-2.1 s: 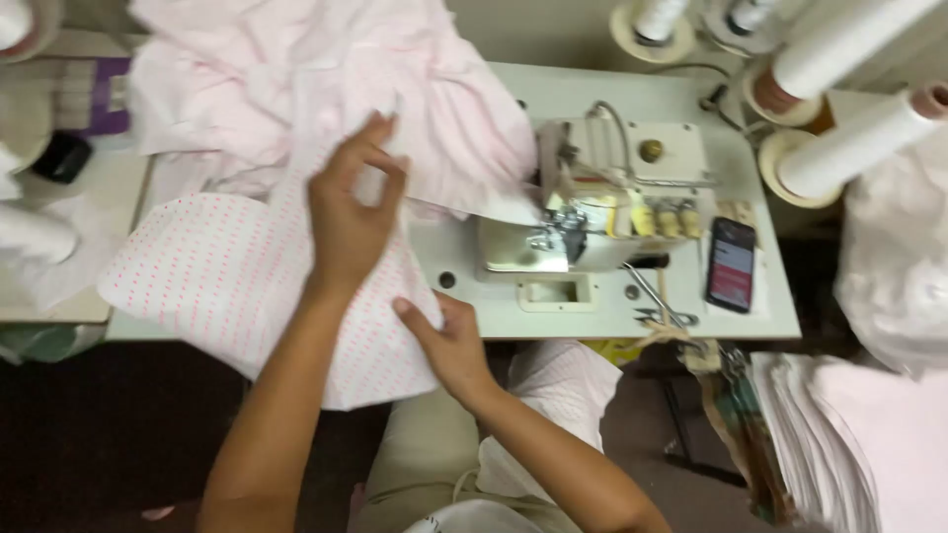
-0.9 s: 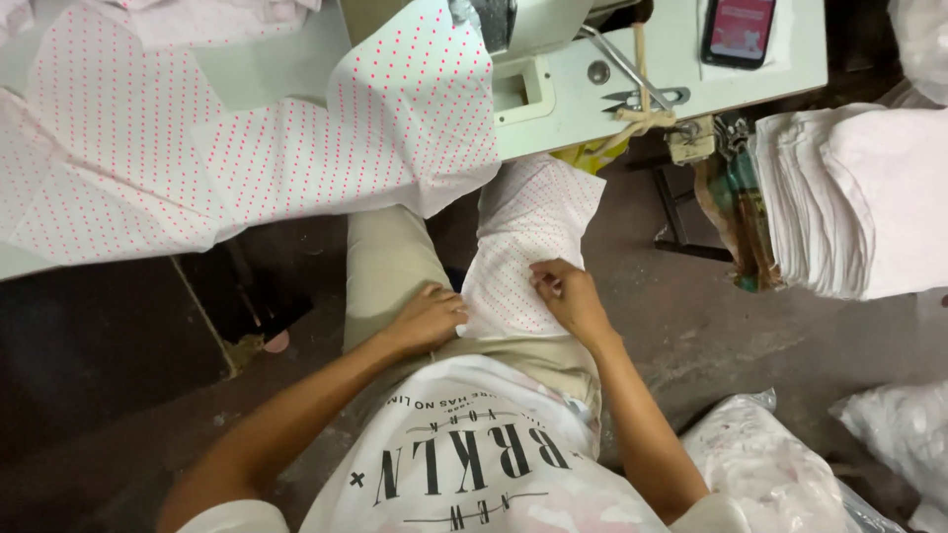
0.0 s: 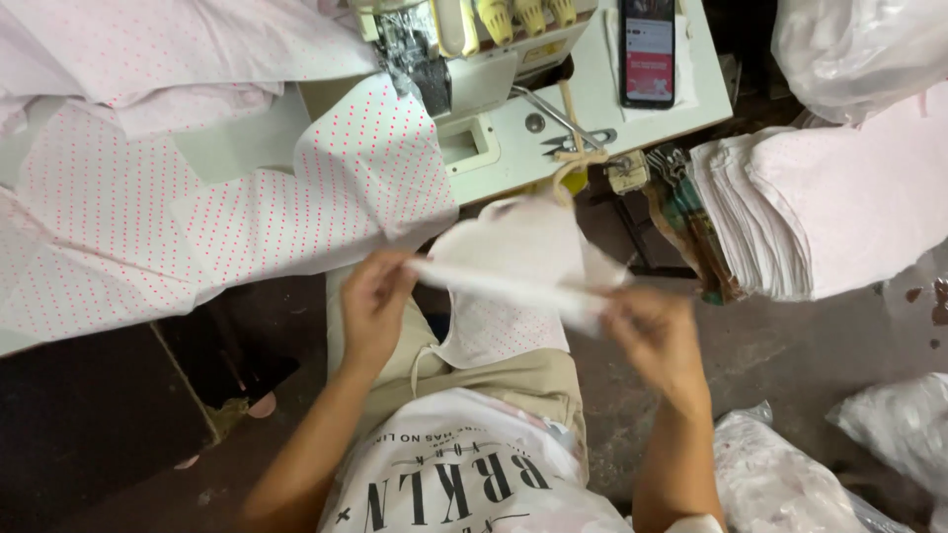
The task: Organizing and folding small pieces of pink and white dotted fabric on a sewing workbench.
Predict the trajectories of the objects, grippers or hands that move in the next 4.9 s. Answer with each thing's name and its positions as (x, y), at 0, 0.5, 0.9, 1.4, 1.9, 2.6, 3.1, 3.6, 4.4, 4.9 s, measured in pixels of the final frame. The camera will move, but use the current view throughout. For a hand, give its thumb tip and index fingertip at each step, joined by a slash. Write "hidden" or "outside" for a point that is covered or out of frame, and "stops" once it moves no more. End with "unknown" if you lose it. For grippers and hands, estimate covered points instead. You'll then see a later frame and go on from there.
pink dotted fabric piece: (341, 190) (341, 190) (247, 224) (313, 243) (292, 252) (245, 212) (247, 220) hidden hidden hidden
pink dotted fabric piece: (515, 266) (389, 247) (374, 205) (287, 341) (140, 333) (341, 171) (363, 164) (286, 148) (263, 79) (231, 101)
pink dotted fabric piece: (89, 230) (89, 230) (89, 230) (89, 230) (89, 230) (89, 230) (89, 230) (89, 230) (89, 230) (109, 247)
left hand: (416, 265)/(419, 261) (391, 89)/(377, 88) (379, 118)/(375, 122) (171, 240)/(163, 242) (85, 203)/(101, 219) (405, 131)/(398, 104) (354, 66)/(343, 42) (282, 143)/(250, 87) (313, 12)/outside (35, 154)/outside
right hand: (603, 312)/(597, 314) (456, 242)/(457, 238) (429, 215)/(430, 210) (474, 282)/(479, 279) (467, 321)/(481, 308) (433, 178)/(432, 177) (426, 182)/(428, 185) (427, 180)/(427, 185) (426, 128)/(435, 161) (426, 227)/(448, 255)

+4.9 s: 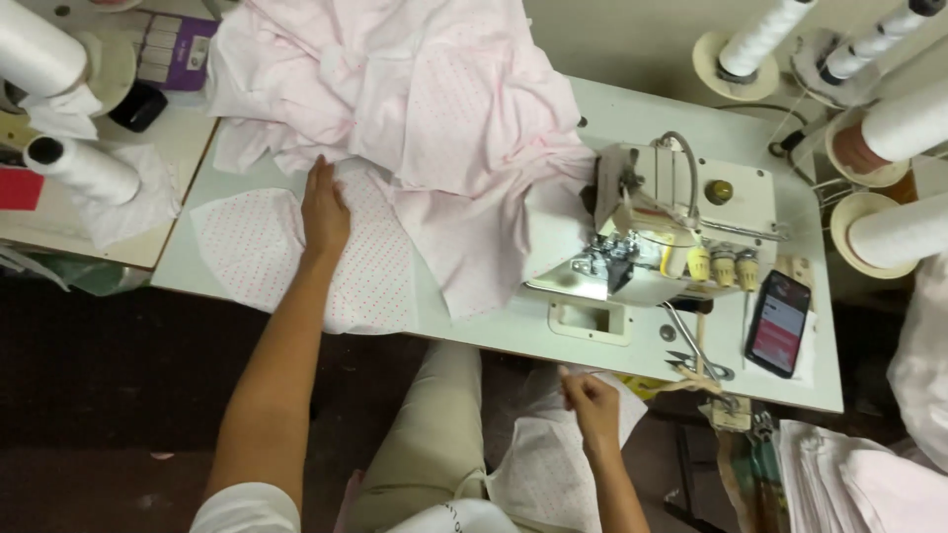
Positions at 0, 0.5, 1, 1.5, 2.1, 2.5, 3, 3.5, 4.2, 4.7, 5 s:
pink dotted fabric piece: (304, 255) (357, 279) (498, 353) (521, 325) (506, 306) (506, 306) (506, 306) (434, 294) (529, 381) (531, 367) (579, 357)
pink dotted fabric piece: (555, 452) (555, 452) (555, 452) (555, 452) (575, 451) (599, 429) (531, 373) (527, 341) (535, 413) (520, 399) (562, 393)
left hand: (332, 185)/(329, 160) (374, 216)/(375, 207) (574, 275)/(571, 275) (576, 262)/(591, 241) (491, 480)/(501, 477) (552, 397)/(556, 393) (615, 279)/(598, 277) (585, 294)/(570, 281) (516, 347)/(509, 348) (469, 317)/(471, 314) (518, 320)/(519, 310)
right hand: (562, 370)/(569, 403) (372, 299)/(420, 249) (540, 382)/(540, 381) (569, 385)/(568, 380) outside/(559, 506) (634, 493)/(638, 465) (587, 416)/(585, 414) (571, 359)/(574, 357) (623, 480)/(624, 462) (705, 492)/(705, 477) (720, 463)/(727, 462)

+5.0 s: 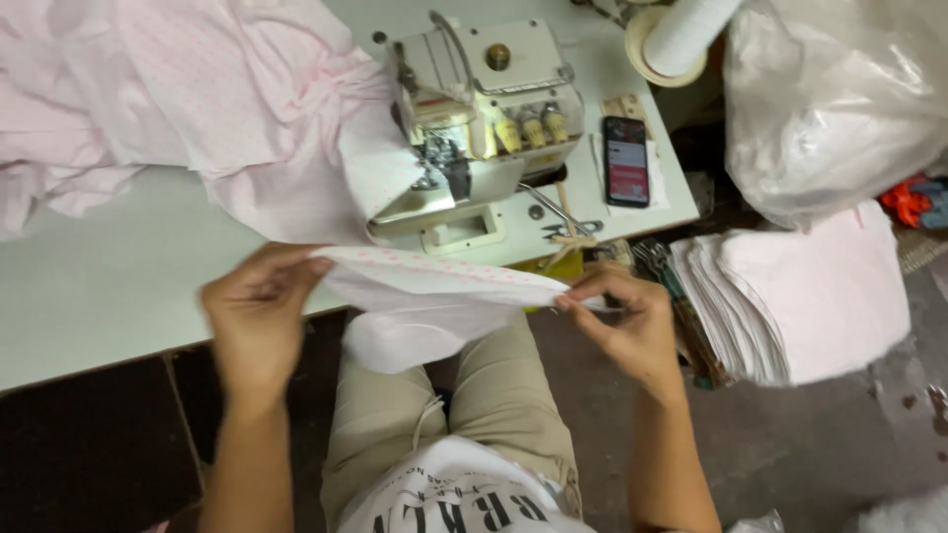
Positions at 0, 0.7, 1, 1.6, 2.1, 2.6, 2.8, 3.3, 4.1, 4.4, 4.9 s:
pink dotted fabric piece: (437, 269) (454, 290) (287, 312) (308, 307) (289, 311) (291, 310) (287, 310) hidden hidden hidden hidden
pink dotted fabric piece: (422, 308) (437, 301) (427, 273) (408, 252) (403, 255) (413, 271) (410, 277) (404, 289) (422, 249) (435, 243) (434, 231)
left hand: (329, 260)/(321, 250) (338, 258)/(348, 260) (413, 156)/(419, 163) (462, 231)/(472, 219) (429, 211)/(432, 199) (428, 222)/(408, 192) (426, 222)/(415, 213) (380, 255)/(380, 253) (435, 204)/(430, 198) (451, 201)/(446, 179) (423, 189)/(419, 165)
right hand: (558, 304)/(563, 300) (562, 339)/(567, 326) (501, 323)/(509, 301) (467, 251)/(468, 248) (455, 258)/(461, 253) (463, 261)/(466, 258) (460, 267)/(464, 262) (465, 295)/(468, 287) (450, 238)/(448, 239) (478, 221)/(476, 218) (470, 227)/(469, 223)

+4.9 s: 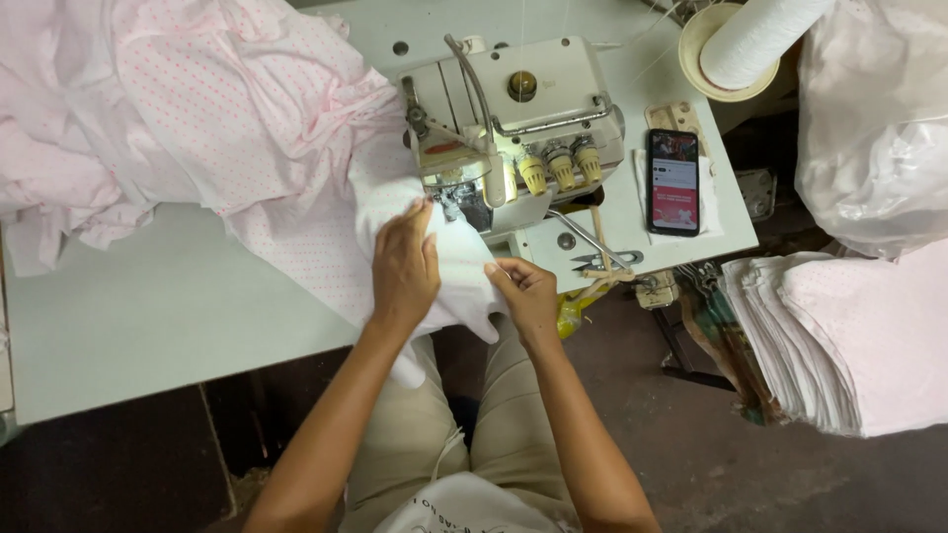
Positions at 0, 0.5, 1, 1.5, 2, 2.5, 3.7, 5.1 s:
pink dotted fabric piece: (444, 281) (410, 286) (353, 281) (355, 280) (362, 291) (364, 286) (367, 248) (415, 310)
left hand: (433, 231)/(430, 205) (420, 208)/(402, 167) (256, 283)/(239, 247) (445, 346)/(445, 344) (469, 350)/(471, 357) (468, 352)/(471, 356) (417, 176)/(390, 127) (401, 294)/(396, 283)
right hand: (488, 267)/(487, 261) (461, 294)/(463, 295) (453, 286)/(456, 288) (461, 326)/(457, 325) (465, 345)/(462, 332) (473, 340)/(467, 331) (447, 249)/(446, 269) (498, 249)/(494, 257)

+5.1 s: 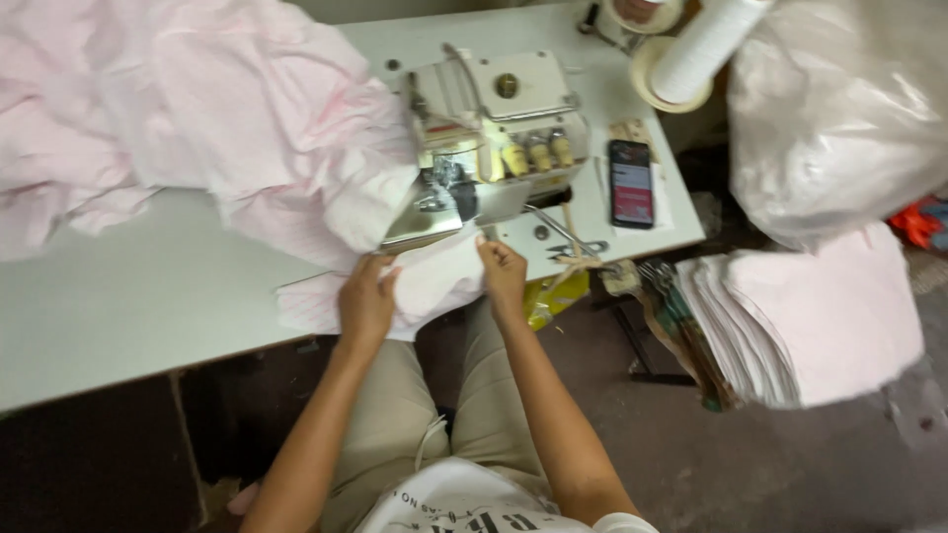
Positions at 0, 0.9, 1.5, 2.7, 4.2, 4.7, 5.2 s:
pink dotted fabric piece: (407, 289) (398, 303) (407, 282) hidden (335, 314) (378, 357) (414, 393)
heap of pink dotted fabric: (193, 111) (193, 111) (193, 111) (193, 111) (193, 111) (113, 82) (133, 165)
black thread snips: (578, 249) (578, 249) (595, 254) hidden hidden hidden (524, 407)
left hand: (397, 270)/(392, 260) (365, 264)/(358, 263) (361, 264)/(355, 261) unknown
right hand: (483, 236)/(478, 244) (633, 293)/(632, 271) (613, 261)/(611, 247) (556, 408)/(566, 391) (426, 300)/(426, 275) unknown

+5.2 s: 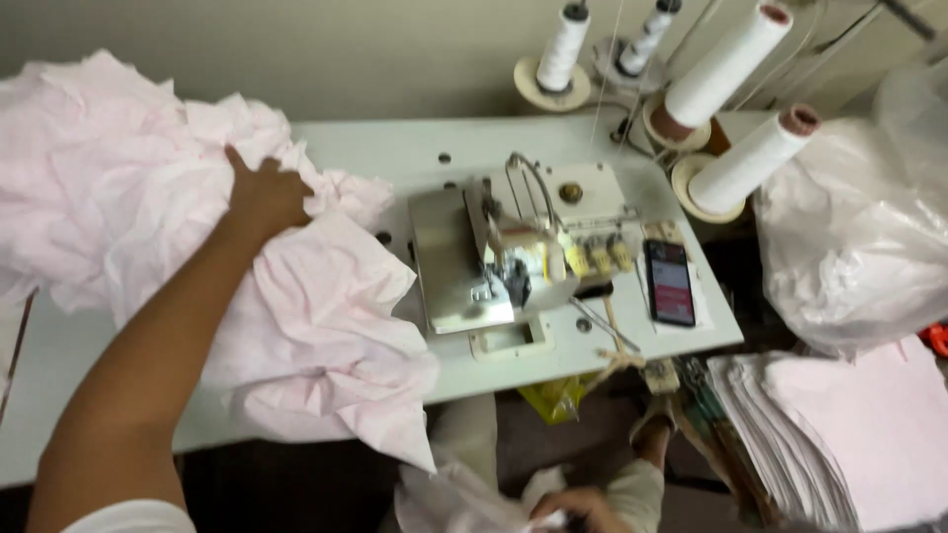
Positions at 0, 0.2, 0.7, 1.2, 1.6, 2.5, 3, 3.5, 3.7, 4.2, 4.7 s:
pink dotted fabric piece: hidden (392, 440) outside (680, 524) outside outside outside outside outside outside hidden
pink dotted fabric piece: (467, 503) outside outside outside outside outside outside hidden hidden hidden hidden
pink dotted fabric piece: hidden hidden (456, 419) (456, 419) (456, 419) (456, 419) (624, 528) (538, 532) outside outside outside
pink dotted fabric piece: hidden hidden hidden hidden hidden hidden (485, 497) (485, 497) (485, 497) (485, 497) outside
heap of pink dotted fabric: (200, 237) (185, 224) (393, 383) stops
black thread snips: (570, 521) outside outside outside outside outside outside outside outside outside outside
left hand: (320, 214)/(311, 192) (312, 169)/(311, 141) outside (651, 495)/(664, 486) outside outside (585, 499)/(595, 489) outside outside outside (598, 490)/(617, 493)
right hand: (552, 519)/(550, 511) (638, 529)/(636, 518) outside outside outside outside outside outside outside outside outside

